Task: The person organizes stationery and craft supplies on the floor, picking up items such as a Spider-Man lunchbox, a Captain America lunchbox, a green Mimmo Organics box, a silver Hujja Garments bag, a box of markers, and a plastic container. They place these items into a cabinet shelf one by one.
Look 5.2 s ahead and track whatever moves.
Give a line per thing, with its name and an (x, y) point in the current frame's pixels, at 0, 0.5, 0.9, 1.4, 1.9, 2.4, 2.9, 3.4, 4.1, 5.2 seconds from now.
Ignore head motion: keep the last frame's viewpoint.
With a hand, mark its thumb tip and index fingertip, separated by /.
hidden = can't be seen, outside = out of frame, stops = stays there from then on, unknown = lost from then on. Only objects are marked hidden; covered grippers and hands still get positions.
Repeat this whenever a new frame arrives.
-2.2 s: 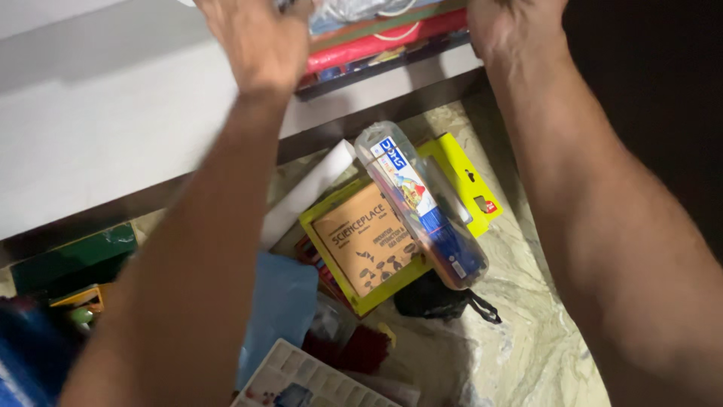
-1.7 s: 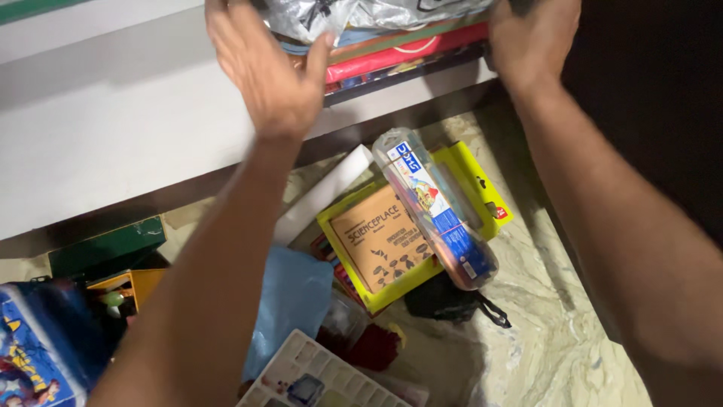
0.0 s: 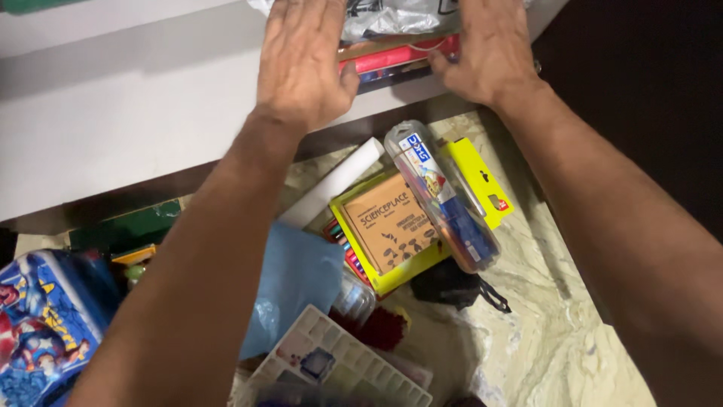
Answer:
brown Scienceplace cardboard box: (393, 224) (393, 224) (393, 224) (378, 224) (407, 231) (429, 246) (413, 242) (416, 255) (434, 284) (404, 260)
clear DOMS case with picture label: (442, 196) (442, 196) (442, 196) (412, 194) (401, 174) (374, 193) (388, 193) stops
stack of folders with silver bag: (395, 37) (364, 96) stops
left hand: (349, 70)/outside (282, 182)/(287, 132) (288, 237)/(296, 206) (358, 233)/(336, 206) (368, 244)/(351, 201) (381, 255)/(370, 226) (377, 256)/(370, 234) (379, 258)/(366, 233) (392, 289)/(389, 260) (358, 268)/(358, 238)

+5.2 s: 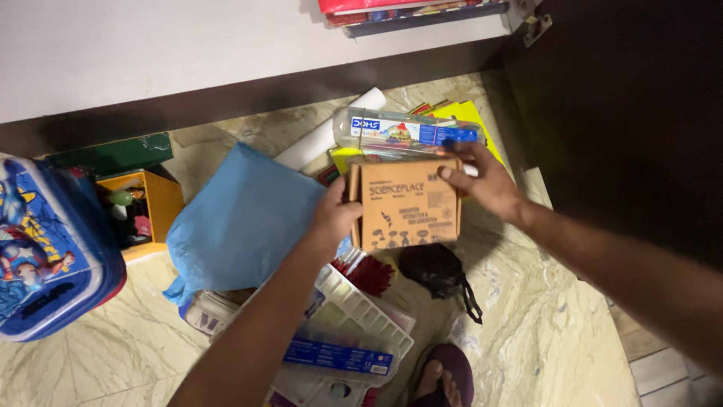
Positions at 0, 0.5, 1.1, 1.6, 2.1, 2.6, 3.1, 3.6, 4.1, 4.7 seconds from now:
brown Scienceplace cardboard box: (407, 205) (394, 198) (408, 208) (417, 220) (428, 218) (438, 246) (443, 256) (445, 251) (405, 185) (414, 188)
left hand: (362, 206)/(364, 177) (339, 208)/(351, 179) (362, 206)/(380, 183) (373, 227)/(364, 185) (380, 227)/(368, 196) (396, 241)/(380, 215) (402, 243)/(390, 207) (404, 239)/(399, 208) (366, 166)/(348, 147) (360, 180)/(349, 173)
right hand: (441, 175)/(451, 145) (452, 186)/(438, 166) (444, 196)/(439, 168) (450, 199)/(440, 164) (456, 189)/(444, 166) (486, 239)/(456, 189) (432, 257)/(410, 211) (428, 229)/(421, 203) (411, 234)/(403, 199) (400, 242)/(389, 214)

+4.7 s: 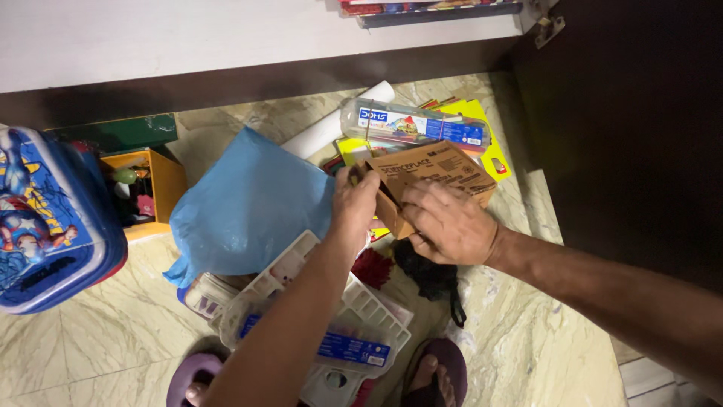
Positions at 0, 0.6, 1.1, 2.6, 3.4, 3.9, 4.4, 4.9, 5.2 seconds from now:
brown Scienceplace cardboard box: (429, 183) (432, 185) (423, 186) (408, 179) (411, 180) (414, 181) (417, 176) (446, 188) (449, 221)
left hand: (375, 172)/(363, 165) (376, 174)/(364, 169) (380, 182)/(367, 151) (368, 199)/(357, 166) (376, 200)/(363, 170) (378, 197)/(363, 172) (387, 146)/(382, 135) (392, 206)/(383, 158) (382, 217)/(395, 187)
right hand: (413, 235)/(406, 206) (414, 236)/(413, 203) (485, 204)/(460, 161) (418, 214)/(415, 183) (438, 180)/(437, 170) (438, 189)/(442, 178) (460, 124)/(463, 114) (504, 187)/(487, 158) (515, 208)/(487, 180)

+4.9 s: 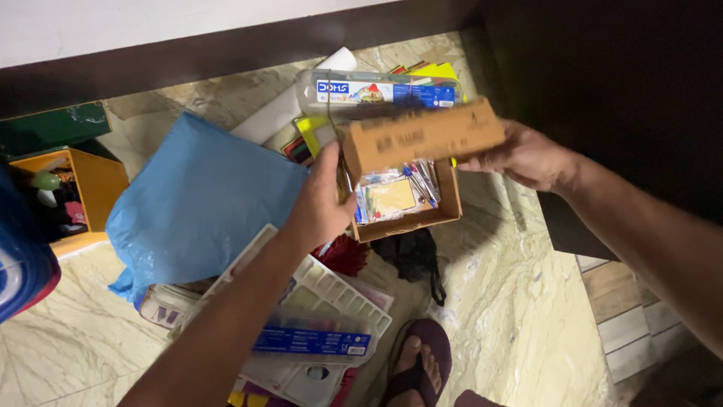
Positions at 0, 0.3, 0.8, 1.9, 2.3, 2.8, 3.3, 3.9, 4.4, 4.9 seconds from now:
brown Scienceplace cardboard box: (412, 170) (416, 206) (406, 202) (357, 115) (339, 107) (322, 97) (333, 99) (349, 128) (331, 171) (326, 171)
left hand: (355, 192)/(340, 140) (344, 204)/(356, 172) (355, 218)/(341, 200) (301, 133)/(294, 121) (262, 129)/(256, 123) (237, 127)/(249, 123) (254, 136)/(266, 126) (259, 151)/(279, 123) (241, 163)/(257, 131) (240, 162)/(267, 143)
right hand: (475, 165)/(457, 133) (487, 188)/(457, 158) (446, 181)/(435, 184) (426, 125)/(405, 125) (383, 138)/(387, 130) (375, 153)/(362, 141) (373, 177)/(366, 166) (392, 211)/(378, 185) (401, 134)/(403, 137) (413, 143)/(403, 127)

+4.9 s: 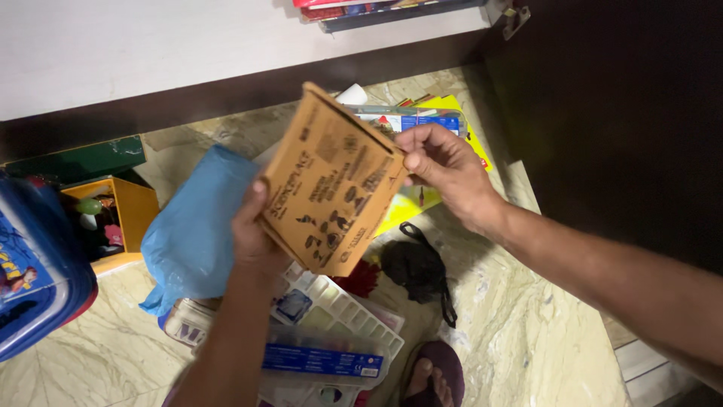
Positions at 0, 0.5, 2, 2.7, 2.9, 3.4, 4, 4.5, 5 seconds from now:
brown Scienceplace cardboard box: (337, 183) (362, 197) (425, 278) stops
clear DOMS case with picture label: (404, 122) (404, 122) (404, 122) (362, 111) (364, 118) (382, 127) (372, 118) stops
yellow sketch pen packet: (416, 187) (416, 187) (376, 167) (384, 150) (386, 154) (408, 163) (391, 163) stops
red tray of colored markers: (330, 220) (330, 220) (330, 220) (330, 220) (330, 220) (330, 220) (342, 167) stops
left hand: (262, 180)/(285, 163) (308, 167)/(323, 166) (317, 234)/(322, 227) (298, 234)/(303, 236) (308, 227)/(306, 223) (301, 191)/(290, 171) (287, 174)/(284, 174) (289, 183)/(286, 180) (302, 176)/(300, 174)
right hand: (410, 154)/(401, 142) (416, 231)/(378, 132) (399, 229)/(359, 215) (390, 218)/(367, 212) (392, 227)/(374, 214) (404, 228)/(421, 228) (391, 218)/(380, 213) (380, 225)/(363, 213) (364, 228)/(354, 217)

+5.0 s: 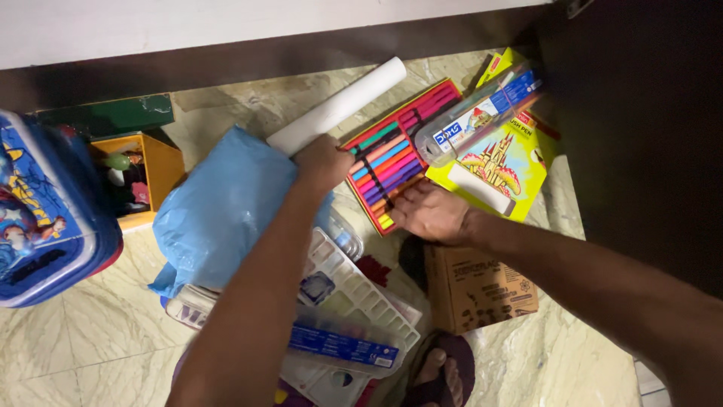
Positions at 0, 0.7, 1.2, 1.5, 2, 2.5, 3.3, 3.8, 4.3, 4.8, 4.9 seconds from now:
red tray of colored markers: (404, 155) (380, 151) (317, 137) (330, 128) (386, 141) (423, 141) (441, 162) (498, 162) (515, 179) (447, 197) (444, 215)
left hand: (346, 155)/(343, 152) (332, 146)/(333, 129) (248, 127)/(259, 107) (258, 125)/(268, 103) (307, 128)/(311, 105) (308, 121)/(314, 113) (283, 136)/(292, 115) (340, 123)/(342, 103) (372, 136)/(367, 119) (320, 137)/(328, 113) (291, 140)/(296, 117)
right hand: (406, 219)/(396, 206) (405, 206)/(397, 186) (414, 124)/(429, 94) (420, 126)/(409, 123) (456, 120)/(442, 118) (476, 118)/(459, 118) (468, 151)/(455, 142) (504, 162)/(493, 166) (508, 179)/(497, 180) (475, 192)/(493, 180) (459, 195)/(486, 172)

